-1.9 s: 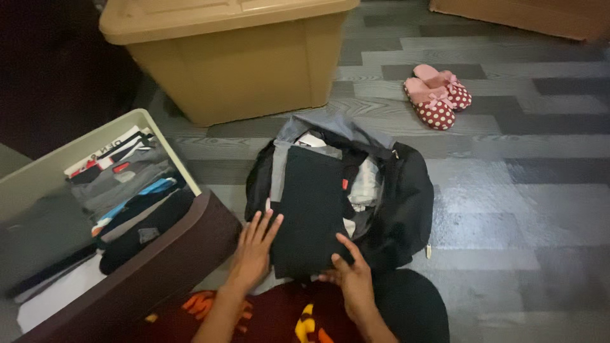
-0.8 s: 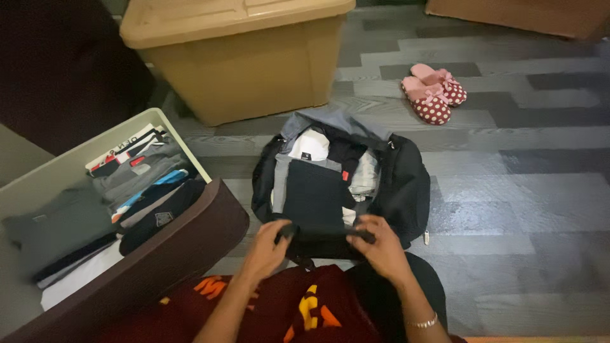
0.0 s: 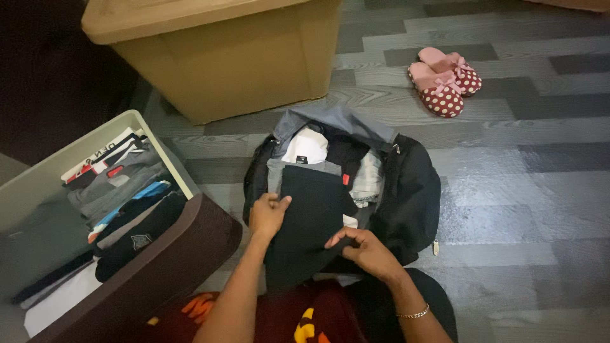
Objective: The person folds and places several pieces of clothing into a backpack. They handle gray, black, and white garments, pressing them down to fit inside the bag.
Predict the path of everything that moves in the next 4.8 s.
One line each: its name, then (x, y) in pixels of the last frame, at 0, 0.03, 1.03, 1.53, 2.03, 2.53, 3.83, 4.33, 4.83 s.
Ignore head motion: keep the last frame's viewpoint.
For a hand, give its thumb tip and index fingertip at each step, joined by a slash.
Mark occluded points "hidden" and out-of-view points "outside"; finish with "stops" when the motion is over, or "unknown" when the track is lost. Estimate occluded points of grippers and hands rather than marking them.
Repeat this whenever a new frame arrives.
gray and black shirt: (307, 221) (307, 221) (309, 219) (309, 200) (304, 199) (301, 199) (304, 191) (302, 193) (299, 189)
left hand: (289, 200)/(275, 197) (288, 199)/(276, 197) (279, 285)/(297, 250) (285, 206)/(281, 210) (272, 184)/(271, 193) (269, 182)/(270, 192) (308, 190)/(304, 168) (300, 186)/(283, 164) (296, 185)/(290, 165)
right hand: (344, 255)/(331, 248) (344, 255)/(330, 248) (350, 246)/(347, 238) (342, 182)/(343, 177) (332, 169)/(338, 168) (331, 170)/(335, 173) (311, 190)/(312, 174) (314, 189)/(316, 173) (305, 184)/(306, 167)

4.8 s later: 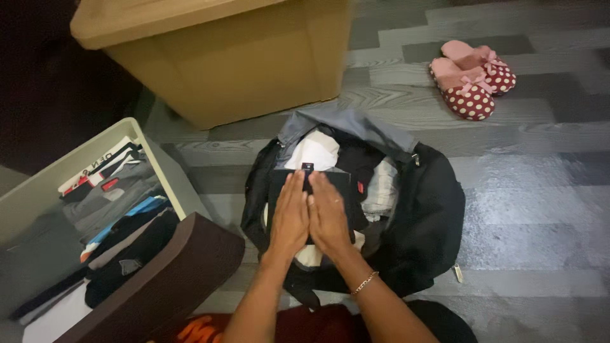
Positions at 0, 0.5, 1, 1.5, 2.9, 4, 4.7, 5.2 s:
left hand: (304, 196)/(298, 173) (305, 200)/(285, 175) (293, 208)/(280, 186) (283, 179)/(273, 176) (308, 193)/(303, 169) (296, 191)/(267, 182) (297, 204)/(285, 181) (296, 199)/(274, 181)
right hand: (314, 196)/(316, 176) (316, 202)/(323, 179) (350, 185)/(352, 174) (344, 184)/(351, 169) (311, 193)/(312, 170) (328, 192)/(336, 175) (305, 207)/(311, 184) (322, 202)/(328, 183)

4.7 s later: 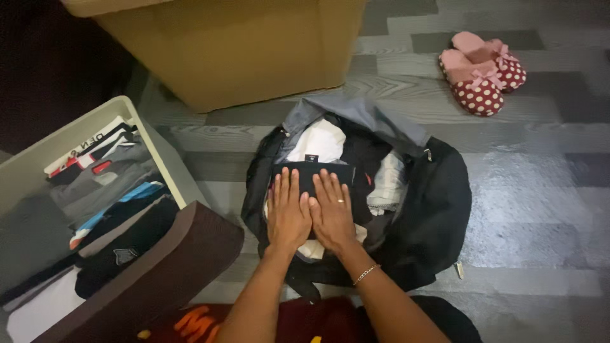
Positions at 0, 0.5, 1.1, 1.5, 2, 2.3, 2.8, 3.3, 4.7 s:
gray and black shirt: (311, 195) (314, 197) (315, 195) (312, 184) (308, 162) (313, 144) (307, 188) stops
left hand: (304, 194)/(292, 171) (303, 190)/(280, 170) (322, 239)/(328, 197) (328, 207)/(317, 179) (293, 166)/(295, 156) (266, 162)/(292, 148) (281, 197)/(289, 195) (301, 194)/(278, 169) (290, 190)/(279, 175)
right hand: (312, 198)/(318, 174) (329, 193)/(335, 174) (368, 164)/(371, 151) (386, 154)/(377, 148) (378, 156)/(367, 155) (388, 154)/(358, 153) (340, 178)/(347, 173) (335, 168)/(347, 148) (336, 181)/(347, 165)

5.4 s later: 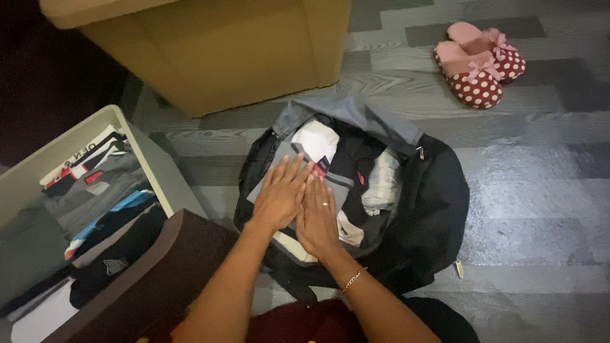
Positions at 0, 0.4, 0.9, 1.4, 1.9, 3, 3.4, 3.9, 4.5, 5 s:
gray and black shirt: (298, 190) (298, 189) (296, 191) (294, 188) (295, 187) (299, 192) (302, 197) (296, 210) (170, 228) (68, 256)
left hand: (304, 185)/(310, 163) (300, 186)/(300, 161) (285, 177)/(277, 154) (292, 198)/(285, 173) (284, 203)/(274, 180) (284, 203)/(272, 202) (285, 200)/(270, 188) (249, 203)/(252, 181) (130, 224)/(137, 189) outside/(32, 230)
right hand: (301, 206)/(312, 176) (299, 206)/(310, 179) (298, 207)/(311, 181) (300, 195)/(307, 171) (293, 209)/(296, 185) (331, 196)/(347, 181) (348, 185)/(359, 174) (359, 187)/(321, 183) (285, 218)/(240, 189) (126, 246)/(141, 213)

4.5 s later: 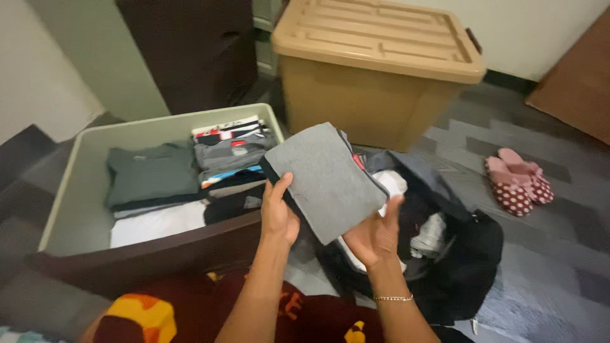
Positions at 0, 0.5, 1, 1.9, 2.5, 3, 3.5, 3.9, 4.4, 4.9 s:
gray and black shirt: (324, 183) (252, 180) (172, 176) (140, 177) (139, 179) (136, 180) (141, 179) (144, 181) stops
left hand: (289, 175)/(286, 160) (192, 167)/(209, 162) (128, 171)/(133, 170) (101, 181)/(90, 164) (101, 172)/(82, 158) (140, 181)/(132, 166) (140, 183)/(134, 169) (143, 189)/(141, 178) (160, 190)/(145, 178) (214, 189)/(197, 171)
right hand: (395, 199)/(351, 181) (277, 189)/(276, 176) (191, 170)/(196, 157) (158, 166)/(172, 153) (166, 171)/(178, 147) (143, 185)/(147, 165) (147, 187)/(156, 169) (158, 193)/(166, 180) (179, 181)/(188, 168) (225, 186)/(233, 172)

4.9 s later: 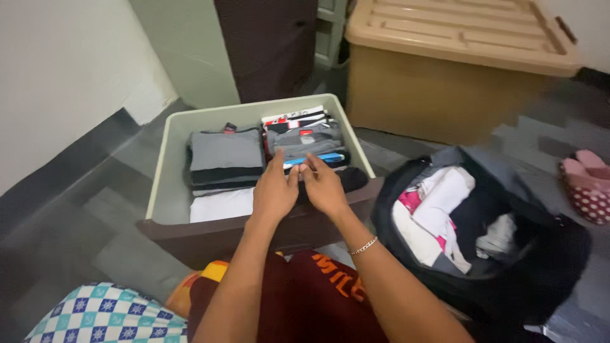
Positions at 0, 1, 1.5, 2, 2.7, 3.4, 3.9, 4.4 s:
cream white garment: (416, 238) (416, 238) (416, 238) (416, 238) (399, 230) (412, 244) (431, 236) (431, 235)
left hand: (296, 169)/(278, 150) (407, 197)/(393, 170) (424, 224)/(418, 201) (411, 236)/(402, 214) (408, 255)/(398, 223) (404, 230)/(406, 217) (410, 212)/(423, 207) (426, 216)/(426, 220)
right hand: (303, 167)/(308, 154) (404, 188)/(406, 175) (438, 209)/(437, 202) (443, 235)/(441, 228) (429, 241)/(426, 237) (441, 232)/(431, 233) (492, 221)/(462, 211) (465, 222)/(456, 222)

